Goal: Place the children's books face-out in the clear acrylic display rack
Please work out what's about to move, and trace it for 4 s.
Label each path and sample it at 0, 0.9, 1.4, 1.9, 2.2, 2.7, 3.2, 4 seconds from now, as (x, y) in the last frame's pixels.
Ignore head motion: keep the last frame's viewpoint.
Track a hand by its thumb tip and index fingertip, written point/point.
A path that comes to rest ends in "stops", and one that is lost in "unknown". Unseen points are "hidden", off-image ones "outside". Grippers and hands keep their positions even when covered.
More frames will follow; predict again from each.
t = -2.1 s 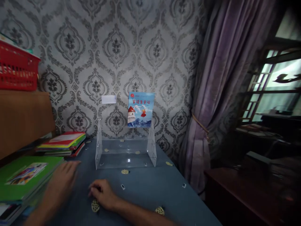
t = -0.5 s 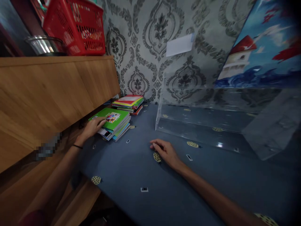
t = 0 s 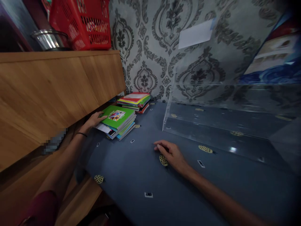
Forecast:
green Journey to the West book: (115, 116) (124, 120) (126, 121) (133, 146) (147, 164) (168, 181) (168, 180) (166, 180)
left hand: (107, 116)/(104, 113) (112, 121)/(106, 121) (123, 130)/(128, 122) (125, 156)/(135, 147) (134, 173)/(147, 163) (150, 221)/(167, 182) (159, 159)/(166, 144) (125, 154)/(129, 152)
right hand: (156, 145)/(152, 146) (142, 121)/(139, 126) (147, 122)/(143, 125) (148, 132)/(150, 131) (161, 145)/(163, 146) (192, 168)/(189, 164) (192, 168)/(188, 164) (177, 175)/(166, 166)

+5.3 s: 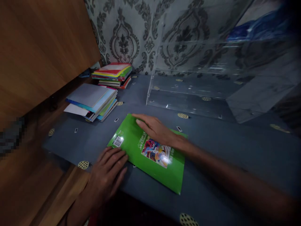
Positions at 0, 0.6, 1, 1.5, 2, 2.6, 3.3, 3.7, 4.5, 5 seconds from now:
green Journey to the West book: (150, 149) (155, 149) (152, 149) (153, 148) (155, 147) (151, 147) (181, 124) (155, 140) (145, 144) (146, 144)
left hand: (123, 165)/(130, 157) (139, 130)/(142, 120) (139, 128)/(140, 119) (143, 130)/(144, 120) (176, 165)/(187, 157) (151, 178)/(165, 163) (177, 117)/(164, 118) (131, 97)/(133, 106) (128, 113)/(130, 112) (121, 112)/(127, 105)
right hand: (136, 122)/(129, 116) (150, 157)/(142, 142) (139, 146)/(142, 125) (186, 147)/(175, 130) (199, 141)/(181, 127) (189, 147)/(174, 132) (200, 137)/(196, 115) (190, 116)/(173, 117) (144, 130)/(142, 128) (118, 133)/(119, 117)

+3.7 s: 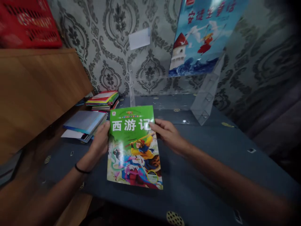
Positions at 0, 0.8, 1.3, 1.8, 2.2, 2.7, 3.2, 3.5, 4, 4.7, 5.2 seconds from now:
green Journey to the West book: (134, 146) (133, 155) (134, 155) (134, 156) (133, 153) (132, 151) (132, 153) (132, 152) (130, 153) stops
left hand: (114, 118)/(117, 124) (117, 130)/(119, 129) (111, 130)/(116, 124) (114, 130)/(116, 125) (121, 130)/(125, 127) (144, 150)/(150, 145) (146, 197)/(160, 194) (122, 138)/(124, 129) (115, 140)/(113, 136) (111, 142)/(108, 139) (111, 141)/(109, 138)
right hand: (146, 125)/(143, 128) (129, 142)/(129, 141) (109, 149)/(110, 135) (132, 139)/(134, 129) (146, 128)/(141, 123) (145, 128)/(140, 124) (143, 130)/(139, 125) (145, 144)/(141, 136) (147, 149)/(136, 142) (120, 202)/(115, 174) (153, 160)/(145, 148)

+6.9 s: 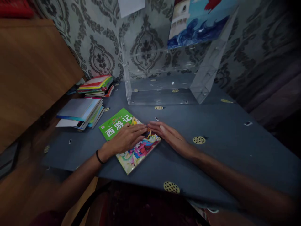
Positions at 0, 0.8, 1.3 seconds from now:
left hand: (144, 138)/(149, 131) (111, 146)/(111, 136) (111, 147)/(111, 138)
right hand: (159, 126)/(148, 123) (134, 152)/(127, 138) (104, 131)/(105, 124)

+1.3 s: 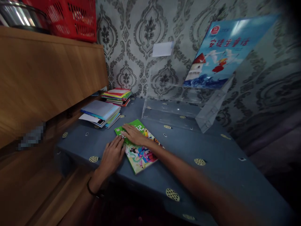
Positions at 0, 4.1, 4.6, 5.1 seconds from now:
green Journey to the West book: (138, 144) (146, 131) (146, 128) (146, 131)
left hand: (124, 147)/(124, 140) (134, 112)/(130, 110) (196, 54)/(190, 52) (211, 55)/(205, 56)
right hand: (120, 133)/(121, 127) (159, 131)/(159, 125) (158, 132)/(158, 126) unknown

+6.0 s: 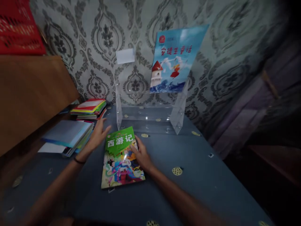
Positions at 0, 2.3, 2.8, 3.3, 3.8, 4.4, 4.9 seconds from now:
green Journey to the West book: (121, 157) (136, 130) (165, 76) (178, 55) (182, 55) (180, 64) (176, 65)
left hand: (110, 127)/(109, 121) (117, 127)/(118, 127) (148, 67)/(143, 76) unknown
right hand: (130, 145)/(132, 135) (157, 126)/(152, 126) (190, 77)/(184, 73) (202, 56)/(197, 49) (205, 56)/(201, 47) (199, 65)/(196, 59) (196, 63)/(193, 59)

